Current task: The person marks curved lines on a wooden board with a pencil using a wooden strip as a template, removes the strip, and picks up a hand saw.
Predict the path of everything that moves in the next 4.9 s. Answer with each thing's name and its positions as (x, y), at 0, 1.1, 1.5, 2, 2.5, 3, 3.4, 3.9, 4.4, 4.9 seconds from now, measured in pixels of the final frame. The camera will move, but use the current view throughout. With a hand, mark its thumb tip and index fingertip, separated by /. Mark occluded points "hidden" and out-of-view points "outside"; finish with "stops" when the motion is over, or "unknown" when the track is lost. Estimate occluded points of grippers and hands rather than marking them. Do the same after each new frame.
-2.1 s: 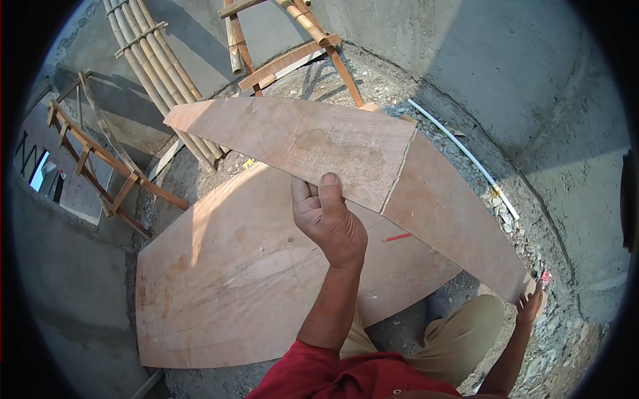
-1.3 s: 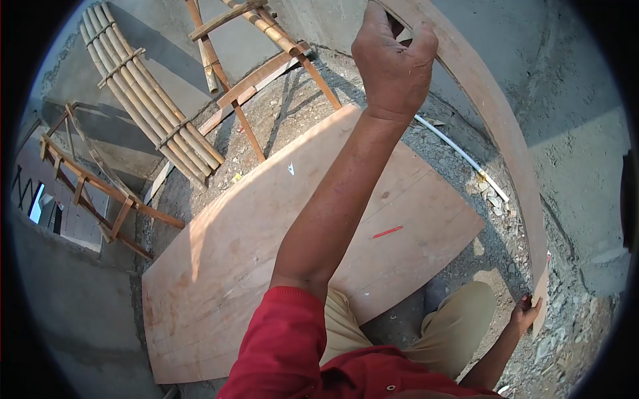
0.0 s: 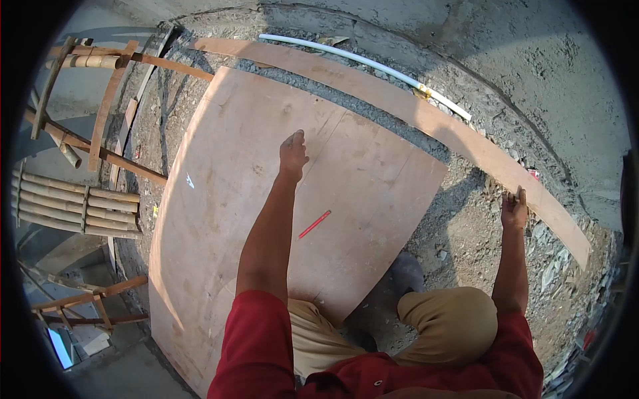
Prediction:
long narrow plywood strip: (414, 110) (274, 48) stops
red pencil: (315, 224) (315, 224) (309, 230) (297, 222) (351, 362) outside outside stops
left hand: (302, 133)/(300, 134) (309, 256)/(273, 233) (305, 257)/(271, 235) (308, 336)/(281, 316) outside outside unknown
right hand: (526, 191)/(522, 188) (333, 220)/(322, 205) (313, 230)/(302, 224) (293, 241)/(293, 237) (333, 383)/(327, 380) outside outside/(364, 398) (596, 247)/(589, 235) (531, 389)/(538, 363) outside/(462, 397)

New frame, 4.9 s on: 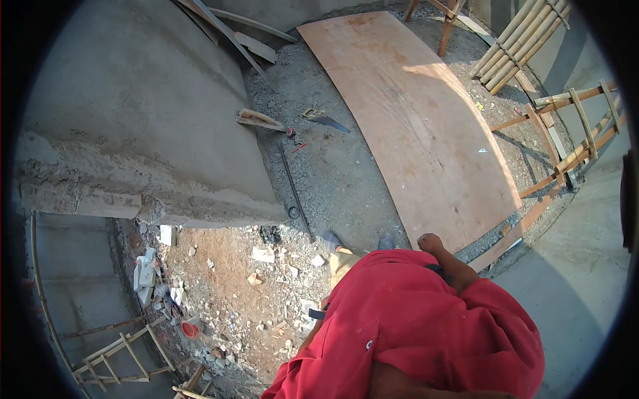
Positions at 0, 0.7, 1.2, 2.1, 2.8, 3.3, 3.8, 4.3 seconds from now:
left hand: (339, 294)/(338, 291) (338, 270)/(338, 270) (335, 280)/(334, 286) (340, 281)/(340, 287) (343, 287)/(341, 287) (340, 285)/(339, 287) stops
right hand: (417, 241)/(420, 244) (419, 238)/(420, 241) (426, 240)/(428, 244) (424, 236)/(427, 240) (421, 240)/(424, 242) (421, 247)/(423, 247) (420, 245)/(421, 245) (430, 186)/(425, 180)

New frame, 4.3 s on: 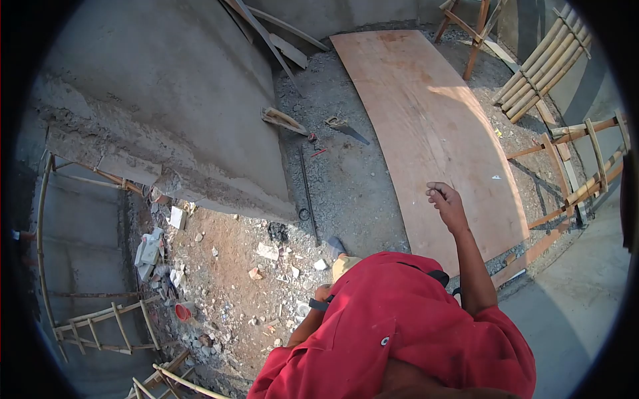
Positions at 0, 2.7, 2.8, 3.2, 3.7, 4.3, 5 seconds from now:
left hand: (338, 288)/(335, 285) (342, 272)/(340, 273) (339, 277)/(336, 278) unknown
right hand: (433, 195)/(430, 190) (426, 277)/(428, 275) (420, 303)/(423, 302) (431, 259)/(430, 260) (427, 274)/(428, 277) (427, 252)/(427, 255) (389, 177)/(396, 186)

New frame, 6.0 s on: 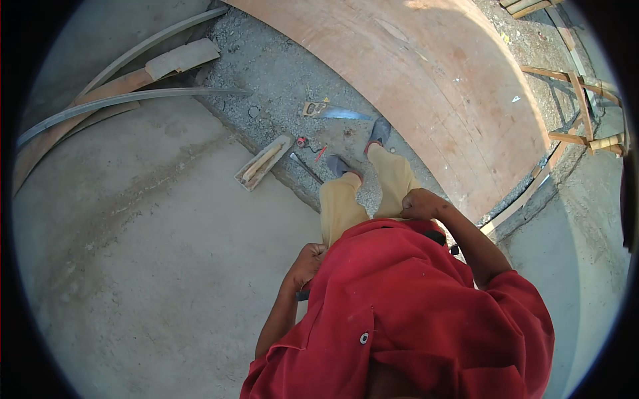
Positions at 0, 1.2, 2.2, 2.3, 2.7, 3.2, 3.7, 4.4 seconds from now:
hand saw with wooden handle: (334, 113) (335, 113) (325, 51) (347, 43) (425, 57) (433, 115) (446, 113) (443, 108)
large plywood sheet: (424, 65) (424, 65) (424, 65) (424, 65) (424, 65) (362, 60) (350, 48) (337, 48)
left hand: (337, 251)/(336, 262) (308, 107)/(309, 102) (322, 66)/(322, 63) (339, 59)/(340, 57) (328, 69)/(335, 71) (337, 71)/(354, 65) (322, 60)/(334, 53) (320, 51)/(318, 48)
right hand: (404, 215)/(413, 211) (375, 82)/(377, 77) (325, 85)/(326, 67) (336, 74)/(343, 57) (407, 73)/(407, 64) (407, 130)/(411, 122) (421, 123)/(432, 117) (417, 120)/(419, 111)

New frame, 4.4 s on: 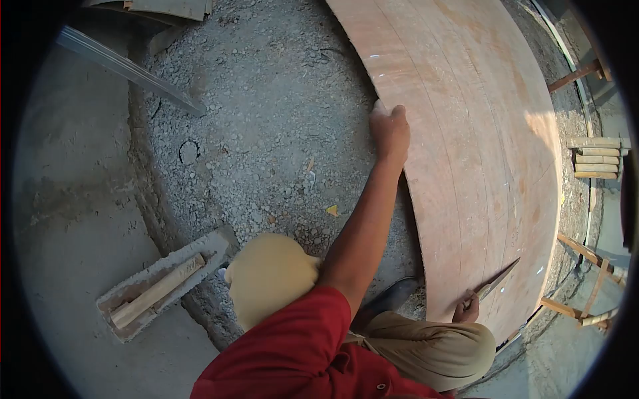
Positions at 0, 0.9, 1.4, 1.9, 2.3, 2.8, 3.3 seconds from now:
hand saw with wooden handle: (489, 285) (464, 304) (468, 305) (463, 304) (522, 281) (458, 60) outside
large plywood sheet: (469, 135) (471, 145) (466, 136) (452, 110) (466, 91) (473, 58) (473, 58)
left hand: (401, 109)/(396, 99) (387, 131)/(388, 122) (379, 143)/(380, 131) (374, 144)/(374, 137) (356, 119)/(349, 109) (336, 120)/(332, 121) (251, 118)/(249, 119)
right hand: (461, 306)/(471, 292) (423, 323)/(448, 309) (430, 320)/(448, 310) (436, 325)/(448, 314) (514, 309)/(528, 291) (494, 123)/(490, 132) (398, 10)/(399, 19)

